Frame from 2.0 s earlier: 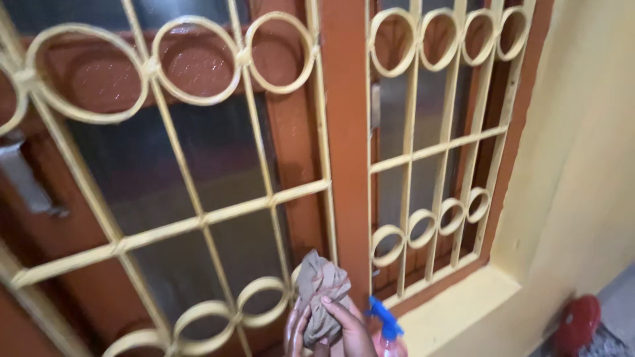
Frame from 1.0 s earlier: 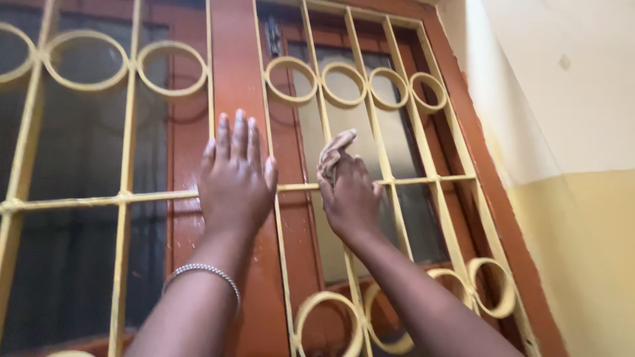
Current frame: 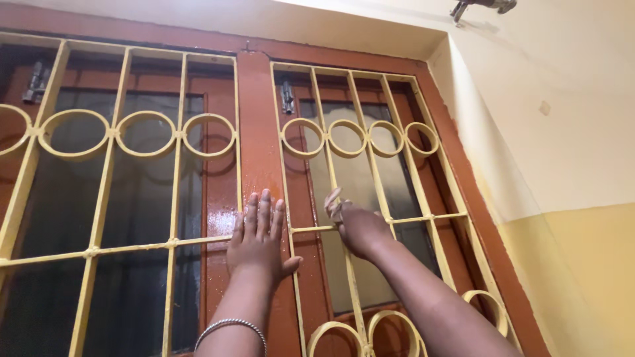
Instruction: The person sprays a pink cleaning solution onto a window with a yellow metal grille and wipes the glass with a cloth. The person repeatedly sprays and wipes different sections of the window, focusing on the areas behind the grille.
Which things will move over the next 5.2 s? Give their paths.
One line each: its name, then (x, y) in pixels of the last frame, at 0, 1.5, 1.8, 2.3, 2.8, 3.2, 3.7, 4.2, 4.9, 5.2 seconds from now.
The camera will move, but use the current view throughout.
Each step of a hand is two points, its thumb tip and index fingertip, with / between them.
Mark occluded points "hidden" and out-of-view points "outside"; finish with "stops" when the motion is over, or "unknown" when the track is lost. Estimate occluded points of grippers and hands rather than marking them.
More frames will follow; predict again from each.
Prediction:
grey-beige cleaning cloth: (335, 207) (318, 180) (319, 209) (286, 194) (262, 182) (259, 190) (302, 224) (303, 242) (319, 208) (319, 221)
left hand: (300, 260)/(279, 200) (306, 268)/(276, 202) (302, 271)/(277, 200) (295, 277)/(253, 211) (275, 286)/(234, 214) (273, 284)/(250, 206) (300, 289)/(266, 202) stops
right hand: (346, 226)/(348, 215) (322, 192)/(320, 160) (326, 221)/(321, 212) (286, 193)/(278, 190) (260, 192)/(261, 172) (260, 213)/(255, 195) (303, 230)/(292, 213) (301, 235)/(301, 232) (322, 206)/(329, 203) (329, 210)/(335, 203)

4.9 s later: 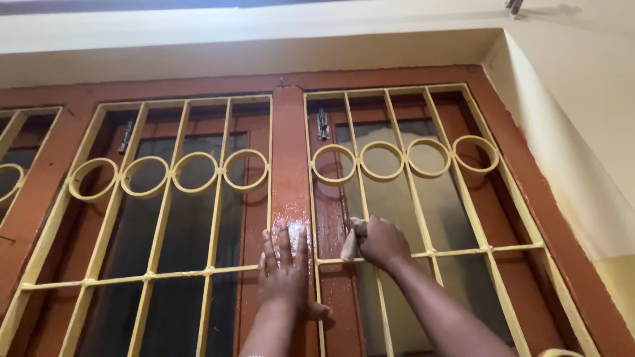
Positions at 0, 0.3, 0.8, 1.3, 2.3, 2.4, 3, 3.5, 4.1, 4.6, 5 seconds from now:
grey-beige cleaning cloth: (356, 235) (352, 251) (411, 232) (396, 207) (442, 260) (445, 259) (410, 235) (398, 216) (408, 233) (465, 240) (452, 224)
left hand: (327, 320)/(299, 228) (329, 321)/(298, 230) (329, 319)/(299, 228) (329, 319)/(299, 223) (395, 306)/(372, 226) (393, 307)/(373, 228) (391, 313)/(377, 229) (391, 314)/(379, 230) (388, 313)/(380, 233) stops
right hand: (359, 233)/(368, 229) (362, 239)/(370, 231) (407, 235)/(423, 220) (408, 203)/(410, 197) (448, 272)/(433, 249) (447, 270)/(430, 246) (409, 240)/(420, 228) (400, 205)/(411, 207) (405, 231)/(414, 213) (465, 231)/(465, 212) (456, 210)/(470, 210)

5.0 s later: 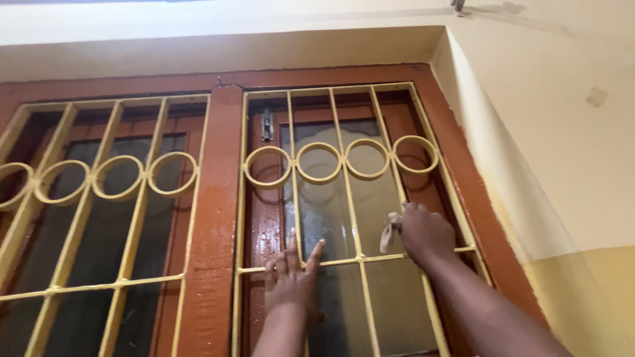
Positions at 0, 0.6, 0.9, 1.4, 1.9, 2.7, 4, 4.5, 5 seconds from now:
grey-beige cleaning cloth: (393, 227) (393, 218) (425, 253) (441, 249) (424, 300) (372, 295) outside (285, 319) outside
left hand: (320, 322)/(319, 239) (318, 319)/(319, 237) (320, 320)/(319, 238) (324, 331)/(316, 249) outside/(321, 304) outside/(302, 345) outside outside outside
right hand: (395, 213)/(411, 213) (396, 210)/(408, 201) (429, 248)/(416, 244) (444, 266)/(436, 253) (418, 292)/(428, 265) (372, 302)/(390, 278) outside/(393, 350) (302, 305)/(311, 295) outside

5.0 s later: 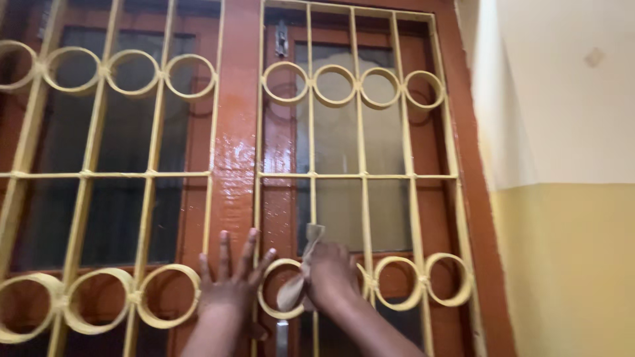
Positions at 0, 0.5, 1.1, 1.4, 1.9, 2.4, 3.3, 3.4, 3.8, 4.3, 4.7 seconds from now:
grey-beige cleaning cloth: (303, 269) (317, 281) (353, 307) (340, 297) (364, 275) (387, 312) (422, 302) (435, 275) (412, 297) (458, 301) (413, 283)
left hand: (261, 345)/(272, 247) (264, 345)/(267, 245) (307, 326)/(300, 255) (298, 304)/(300, 251) (345, 334)/(344, 248) (352, 342)/(343, 254) (371, 338)/(363, 245) (389, 336)/(381, 242) (405, 348)/(384, 248) (365, 354)/(365, 255) outside/(347, 276)
right hand: (311, 270)/(314, 255) (328, 285)/(319, 258) (362, 310)/(355, 297) (338, 304)/(338, 291) (377, 290)/(366, 249) (390, 297)/(385, 299) (439, 276)/(418, 280) (439, 257)/(424, 243) (432, 316)/(411, 261) (488, 320)/(455, 303) (423, 285)/(413, 242)

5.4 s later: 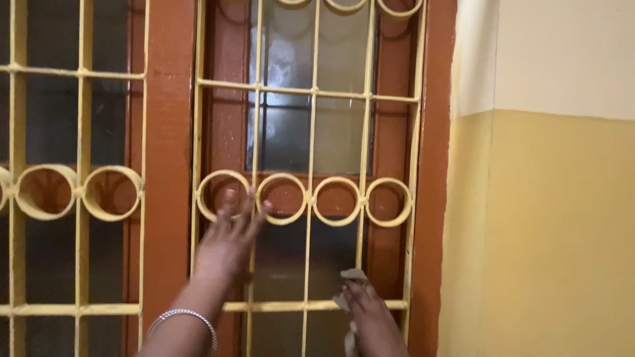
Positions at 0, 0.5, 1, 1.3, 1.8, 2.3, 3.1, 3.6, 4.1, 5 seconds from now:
grey-beige cleaning cloth: (350, 299) (301, 215) (303, 291) (277, 268) (254, 237) (262, 299) (236, 300) (307, 232) (304, 287) (269, 302)
left hand: (248, 286)/(267, 205) (230, 295)/(236, 205) (226, 298)/(237, 208) (217, 294)/(237, 209) (172, 261)/(222, 210) (182, 283)/(222, 210) (190, 260)/(221, 210) (251, 306)/(261, 223) (267, 338)/(263, 267) (257, 356)/(247, 286)
right hand: (360, 316)/(344, 285) (314, 231)/(308, 186) (312, 314)/(303, 266) (289, 273)/(288, 259) (260, 260)/(265, 215) (261, 319)/(260, 290) (245, 308)/(235, 281) (310, 247)/(321, 205) (293, 323)/(316, 270) (286, 324)/(281, 296)

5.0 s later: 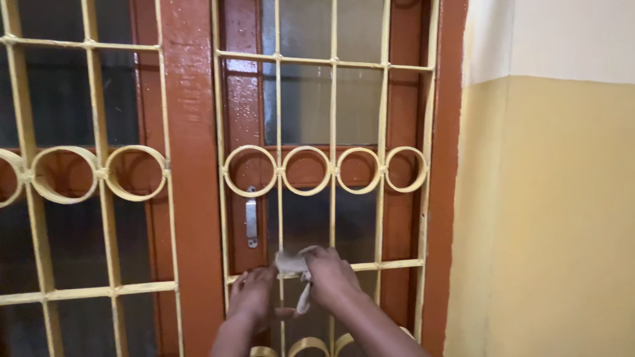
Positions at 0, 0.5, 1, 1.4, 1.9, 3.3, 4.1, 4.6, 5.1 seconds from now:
grey-beige cleaning cloth: (299, 270) (297, 285) (246, 284) (252, 286) (304, 271) (342, 274) (378, 206) (373, 262) (383, 271)
left hand: (292, 319)/(273, 257) (257, 314)/(273, 258) (222, 286)/(241, 256) (227, 288)/(247, 259) (259, 303)/(278, 261) (303, 304)/(315, 257) (321, 324)/(318, 259) (333, 328)/(321, 262) (338, 330)/(320, 261)
right hand: (318, 287)/(309, 263) (314, 305)/(306, 272) (263, 296)/(262, 267) (262, 296)/(258, 269) (314, 279)/(303, 259) (353, 283)/(349, 259) (386, 223)/(389, 187) (371, 276)/(375, 254) (397, 292)/(389, 256)

